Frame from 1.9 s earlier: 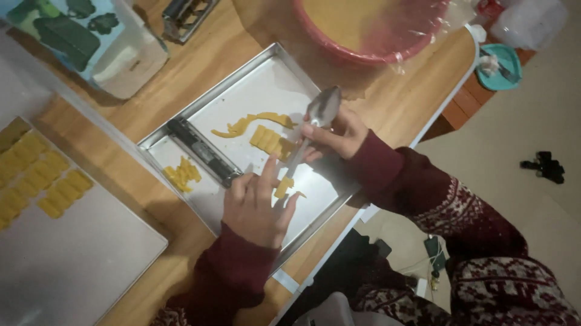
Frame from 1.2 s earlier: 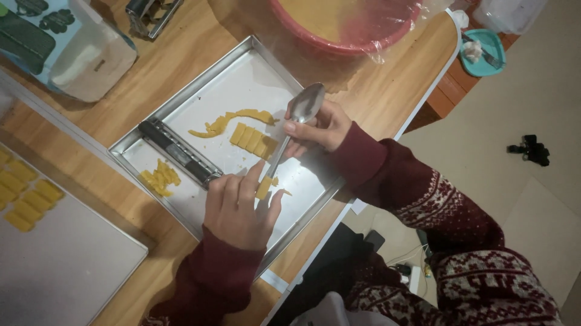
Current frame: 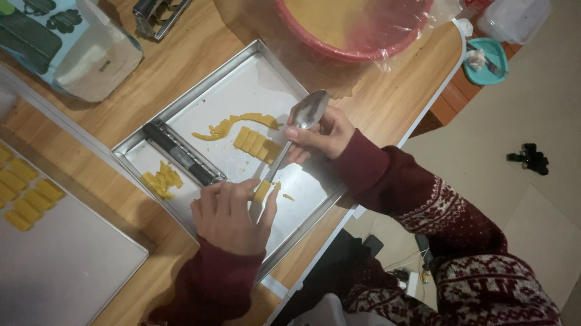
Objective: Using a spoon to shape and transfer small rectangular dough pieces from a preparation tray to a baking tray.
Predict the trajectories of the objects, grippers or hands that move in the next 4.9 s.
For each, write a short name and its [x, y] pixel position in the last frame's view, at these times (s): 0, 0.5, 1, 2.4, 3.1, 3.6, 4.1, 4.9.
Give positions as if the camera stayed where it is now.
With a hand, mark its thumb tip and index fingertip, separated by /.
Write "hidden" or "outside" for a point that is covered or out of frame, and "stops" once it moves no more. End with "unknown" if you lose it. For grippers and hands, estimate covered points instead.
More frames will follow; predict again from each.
metal spoon: [290, 139] [290, 142] [291, 141] [305, 133] [307, 137] [306, 145] [296, 165] [305, 144]
small rectangular yellow dough piece: [262, 191] [262, 193] [261, 194] [278, 190] [286, 196] [295, 208] [297, 229] [262, 190]
left hand: [278, 186]/[255, 179] [274, 190]/[253, 193] [273, 187]/[253, 191] [281, 198]/[269, 195] [299, 211]/[285, 184] [304, 235]/[299, 196] [301, 247]/[304, 220] [268, 194]/[258, 185]
right hand: [286, 136]/[283, 124] [288, 135]/[289, 130] [289, 136]/[292, 130] [299, 123]/[302, 130] [302, 128]/[306, 130] [299, 137]/[300, 133] [290, 163]/[281, 149] [303, 131]/[304, 142]

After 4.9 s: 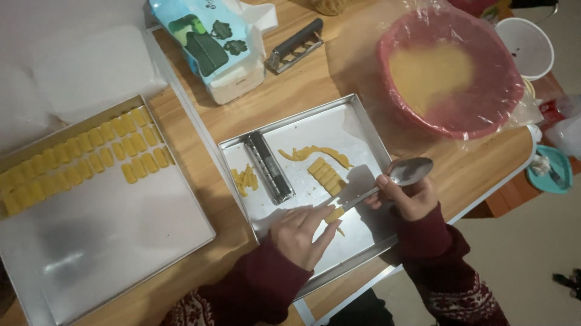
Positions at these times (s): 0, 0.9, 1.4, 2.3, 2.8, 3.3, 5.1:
metal spoon: [378, 188] [379, 192] [377, 195] [380, 191] [379, 189] [381, 187] [409, 168]
small rectangular yellow dough piece: [334, 215] [333, 219] [330, 221] [337, 219] [334, 218] [337, 218] [59, 189]
left hand: [338, 220]/[332, 209] [338, 223]/[333, 207] [337, 222]/[333, 215] [340, 229]/[331, 215] [340, 223]/[335, 209] [344, 219]/[344, 207] [47, 183]/[57, 166]
right hand: [380, 177]/[376, 186] [386, 185]/[382, 180] [383, 188]/[379, 182] [386, 179]/[385, 186] [382, 184]/[377, 179] [376, 182]/[372, 175] [412, 174]/[414, 165]

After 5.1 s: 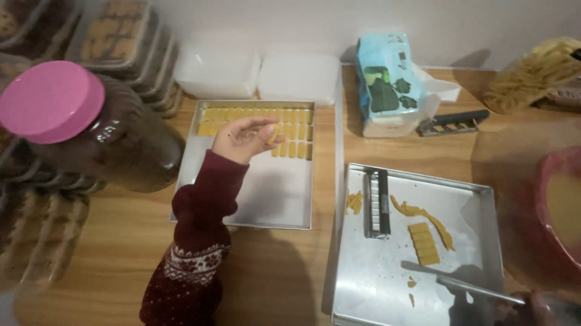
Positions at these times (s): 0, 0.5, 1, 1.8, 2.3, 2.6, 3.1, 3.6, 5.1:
metal spoon: [508, 299] hidden hidden [472, 293] [474, 292] [489, 295] [526, 303] [578, 281] [520, 254]
small rectangular yellow dough piece: [273, 136] [262, 147] [270, 150] stops
left hand: [275, 129]/[277, 122] [263, 142]/[261, 134] [269, 147]/[268, 138] [263, 145]/[263, 138] [264, 147]/[264, 136] [267, 154]/[267, 137] [259, 139]/[267, 128] [399, 227]/[406, 214] [431, 273]/[426, 251]

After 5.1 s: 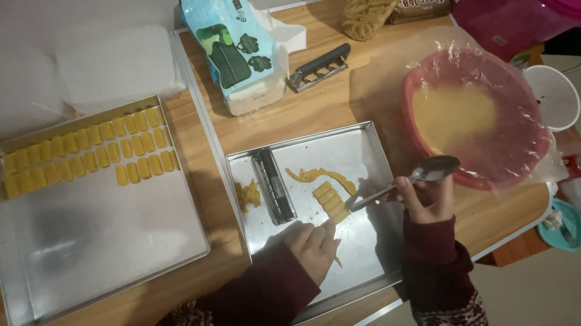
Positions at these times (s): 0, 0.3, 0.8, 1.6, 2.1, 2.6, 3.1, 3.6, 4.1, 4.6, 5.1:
metal spoon: [404, 186] [406, 186] [399, 185] [381, 189] [358, 164] [362, 157] [361, 158] [358, 159] stops
metal tray with cutter and dough scraps: [319, 222] [319, 222] [319, 222] [311, 214] [290, 211] [282, 201] stops
left hand: [339, 241]/[329, 220] [339, 241]/[329, 217] [336, 241]/[327, 220] [220, 244]/[225, 247] [212, 235]/[207, 251] [307, 218]/[302, 212] [297, 211]/[295, 207] stops
right hand: [400, 180]/[415, 175] [405, 178]/[430, 169] [399, 177]/[422, 170] [380, 182]/[402, 172] [357, 158]/[403, 124] [364, 152]/[404, 122] [361, 154]/[395, 127] [359, 154]/[386, 127] [359, 156]/[387, 127] [359, 158]/[386, 129] [356, 157]/[393, 127]

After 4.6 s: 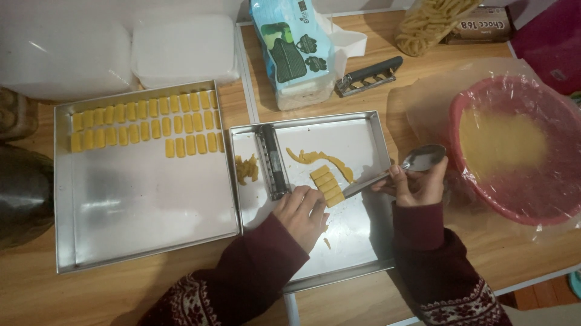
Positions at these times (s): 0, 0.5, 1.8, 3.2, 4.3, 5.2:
left hand: [327, 212]/[322, 205] [327, 213]/[323, 207] [344, 211]/[344, 208] [319, 195]/[335, 195] [312, 202]/[321, 194] [341, 212]/[328, 196]
right hand: [396, 170]/[429, 146] [393, 168]/[436, 145] [400, 164]/[425, 152] [394, 168]/[417, 150] [386, 172]/[405, 154] [394, 178]/[400, 169]

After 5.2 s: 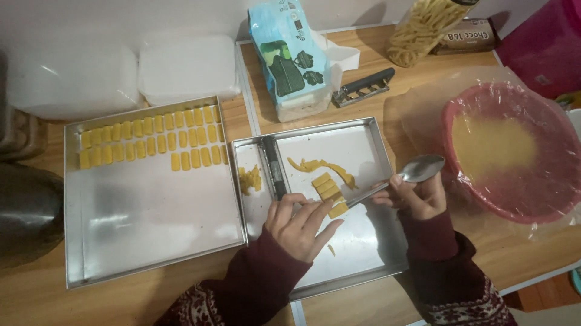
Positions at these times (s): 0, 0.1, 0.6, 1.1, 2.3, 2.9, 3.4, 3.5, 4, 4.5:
metal spoon: [389, 184] [386, 184] [384, 186] [380, 192] [375, 196] [380, 189] [379, 188] [378, 189] [378, 194] [378, 194]
small rectangular yellow dough piece: [339, 210] [336, 211] [336, 210] [332, 213] [332, 217] [336, 213] [337, 214] [337, 214] [347, 233] [348, 236]
left hand: [342, 217]/[329, 202] [338, 214]/[328, 204] [338, 217]/[329, 203] [334, 213]/[328, 204] [338, 216]/[332, 209] [340, 220]/[330, 208] [339, 221]/[331, 210] [339, 221]/[331, 210] [354, 254]/[354, 211] [352, 251]/[360, 227]
right hand: [391, 182]/[397, 174] [390, 184]/[394, 174] [384, 189]/[389, 184] [381, 189]/[382, 187] [377, 191]/[373, 192] [388, 178]/[379, 189] [387, 177]/[380, 183] [386, 177]/[379, 183] [380, 181]/[381, 192] [379, 182]/[378, 193]

